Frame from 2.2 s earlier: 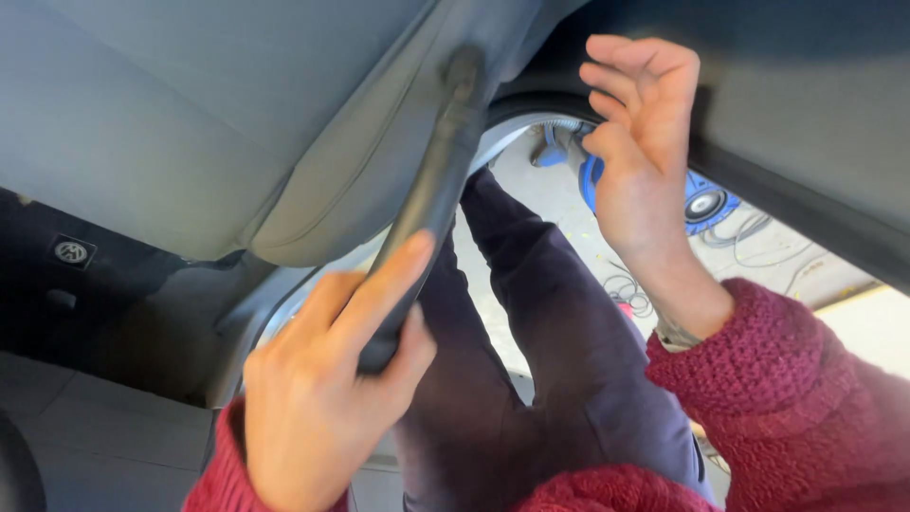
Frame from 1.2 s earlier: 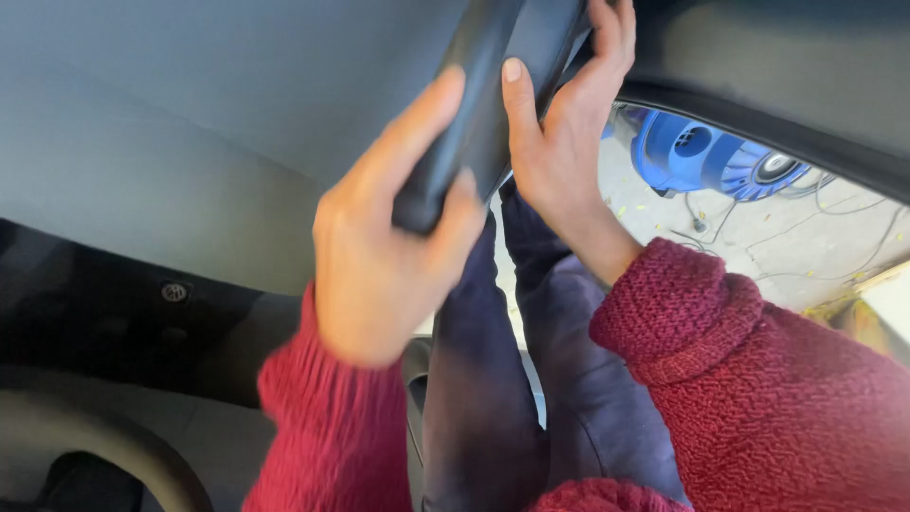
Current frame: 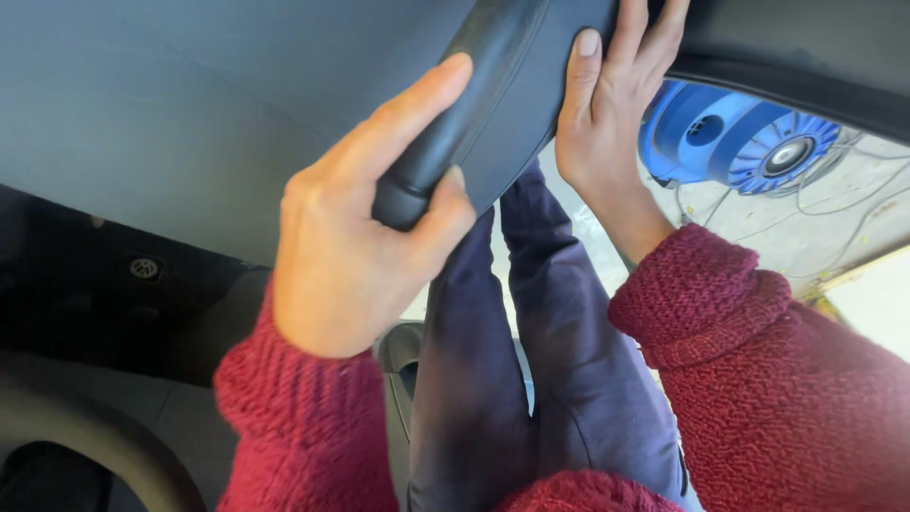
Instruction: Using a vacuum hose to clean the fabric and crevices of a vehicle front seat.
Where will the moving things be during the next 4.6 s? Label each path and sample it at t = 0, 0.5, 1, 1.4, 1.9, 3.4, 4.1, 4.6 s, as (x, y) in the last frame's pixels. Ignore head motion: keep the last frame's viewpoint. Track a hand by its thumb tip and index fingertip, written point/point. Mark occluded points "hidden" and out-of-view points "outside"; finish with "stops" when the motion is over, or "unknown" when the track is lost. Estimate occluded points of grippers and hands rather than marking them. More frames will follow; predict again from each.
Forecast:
vacuum hose with black curved nozzle: (483, 50) (399, 201) (311, 330) (297, 323) (301, 259) (328, 222) (424, 69) (393, 224)
left hand: (436, 202)/(425, 93) (398, 300)/(375, 221) (339, 399)/(300, 338) (323, 398)/(280, 336) (308, 361)/(267, 292) (348, 329)/(309, 241) (415, 222)/(379, 105) (380, 331)/(365, 253)
right hand: (595, 47)/outside (593, 36)/(613, 0) (591, 50)/(634, 0) (565, 61)/(624, 9) (446, 134)/(469, 68) (452, 137)/(547, 42) (446, 146)/(536, 36) (478, 89)/(568, 3)

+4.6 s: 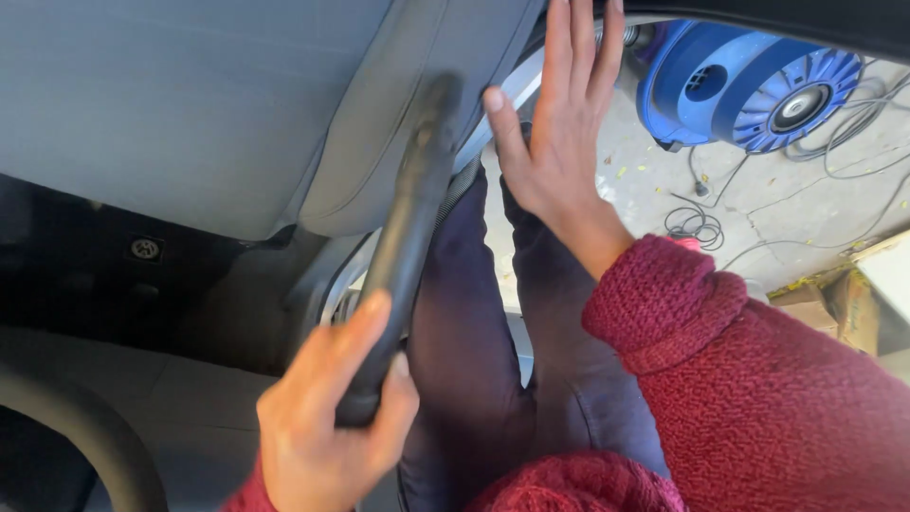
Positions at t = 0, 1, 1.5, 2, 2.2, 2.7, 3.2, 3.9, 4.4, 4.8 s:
vacuum hose with black curved nozzle: (404, 242) (517, 157) (492, 140) (479, 170) (437, 248) (421, 226) (425, 227) (390, 255) (422, 228) (420, 203)
left hand: (397, 343)/(379, 273) (497, 246)/(528, 195) (507, 202)/(524, 150) (477, 252)/(491, 199) (438, 342)/(444, 307) (410, 328)/(420, 296) (391, 328)/(424, 289) (352, 333)/(375, 305) (365, 326)/(413, 289) (384, 284)/(417, 242)
right hand: (478, 98)/(562, 8) (582, 63)/(520, 66) (586, 65)/(519, 82) (577, 47)/(520, 41) (589, 69)/(509, 28) (574, 49)/(517, 5) (579, 41)/(523, 7) (542, 84)/(535, 27) (536, 72)/(518, 24) (556, 73)/(506, 65)

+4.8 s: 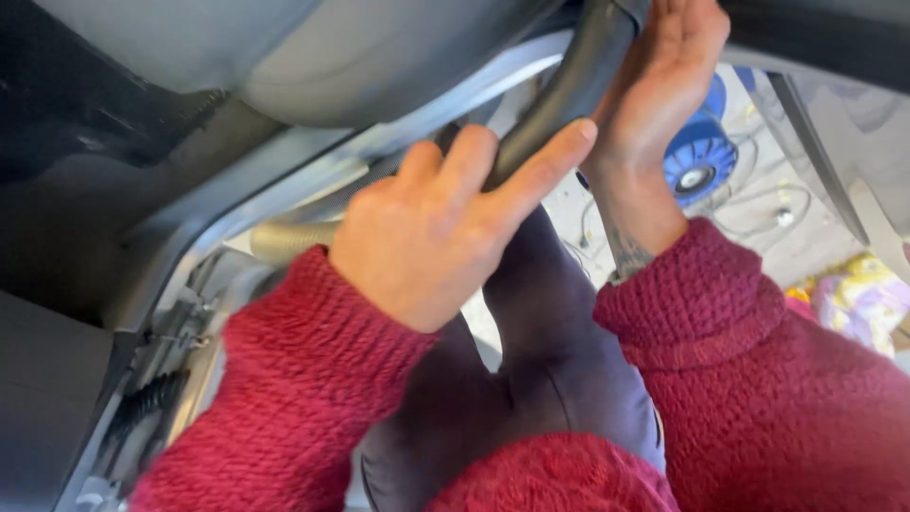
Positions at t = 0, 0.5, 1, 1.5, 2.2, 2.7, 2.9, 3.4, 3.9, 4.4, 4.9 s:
vacuum hose with black curved nozzle: (580, 78) (499, 120) (393, 166) (457, 93) (448, 128) (511, 132) outside outside outside (601, 81) (598, 83)
left hand: (464, 195)/(568, 126) (435, 254)/(484, 173) (359, 302)/(391, 206) (417, 223)/(449, 104) (396, 263)/(425, 186) (446, 255)/(507, 188) (607, 83)/outside (598, 58)/outside (620, 107)/outside (525, 190)/(603, 132) (526, 190)/(604, 135)
right hand: outside (697, 8)/outside (719, 7)/outside (633, 34)/outside (657, 7)/(643, 44) outside outside outside outside outside outside

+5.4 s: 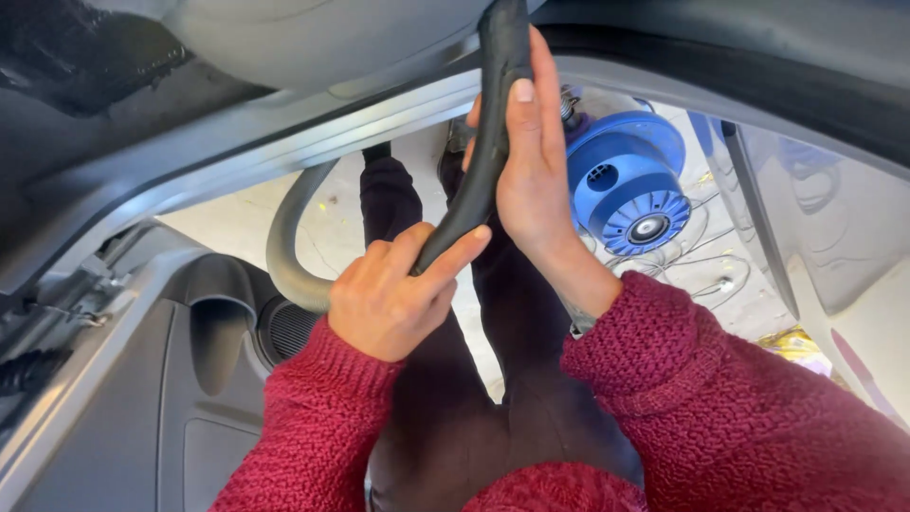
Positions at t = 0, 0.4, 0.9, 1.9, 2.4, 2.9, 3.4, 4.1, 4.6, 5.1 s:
vacuum hose with black curved nozzle: (488, 159) (356, 184) (203, 183) (197, 298) (169, 244) (188, 231) (46, 200) (211, 258) (157, 252) (73, 242)
left hand: (438, 262)/(481, 227) (318, 274)/(338, 253) (184, 241)/(169, 224) (244, 267)/(200, 263) (221, 275)/(195, 227) (258, 295)/(211, 258) (69, 154)/outside (228, 192)/(173, 136) (204, 167)/(132, 131) (137, 127)/(82, 71)
right hand: (526, 89)/(529, 31) (373, 132)/(388, 77) (191, 134)/(219, 89) (124, 349)/(102, 331) (34, 291)/(49, 215) (128, 66)/(148, 126) (322, 40)/(311, 66) outside outside outside

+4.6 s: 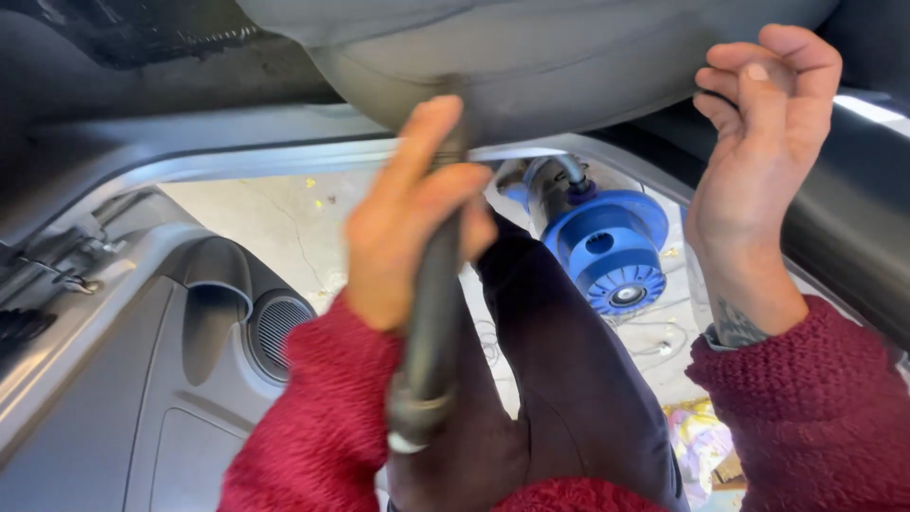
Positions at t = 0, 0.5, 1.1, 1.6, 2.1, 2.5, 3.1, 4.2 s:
vacuum hose with black curved nozzle: (437, 270) (415, 259) (403, 162) (531, 58) (609, 36) (576, 118) (647, 153) (426, 228)
left hand: (479, 202)/(474, 173) (469, 168)/(483, 126) (487, 110)/(492, 72) (639, 40)/outside (705, 11)/outside (654, 81)/(699, 16) (642, 109)/(695, 50) (471, 150)/(493, 100)
right hand: (762, 71)/(765, 47) (725, 89)/(744, 68) (724, 113)/(755, 81) (690, 110)/(741, 88) (706, 102)/(733, 91) (719, 105)/(751, 73) (717, 129)/(760, 28) (795, 53)/outside

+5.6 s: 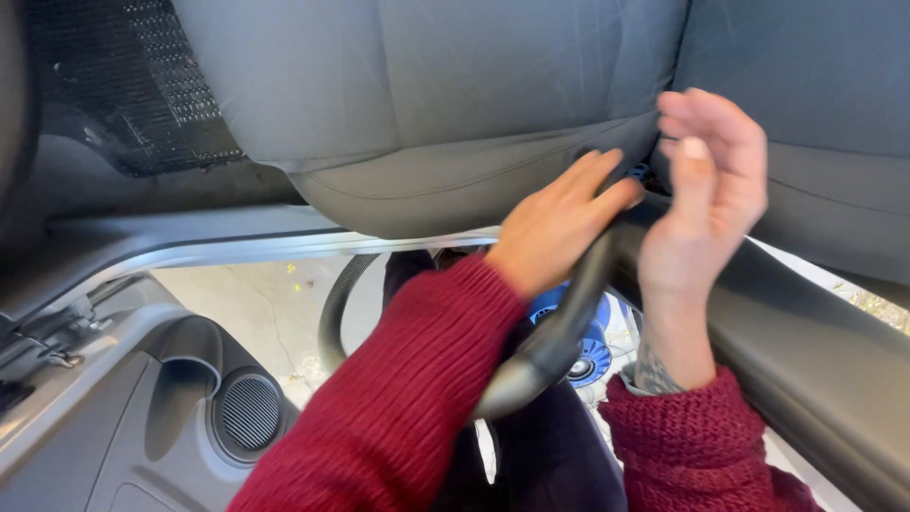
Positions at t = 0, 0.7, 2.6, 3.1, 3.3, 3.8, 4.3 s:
vacuum hose with black curved nozzle: (593, 263) (267, 241) (379, 8) outside (358, 6) outside outside
left hand: (596, 221)/(629, 193) (319, 236)/(285, 192) outside outside outside (463, 5)/outside (340, 98)/(364, 64)
right hand: (698, 148)/(701, 114) outside (728, 21)/outside (733, 22)/outside (609, 34)/outside (621, 31)/outside outside

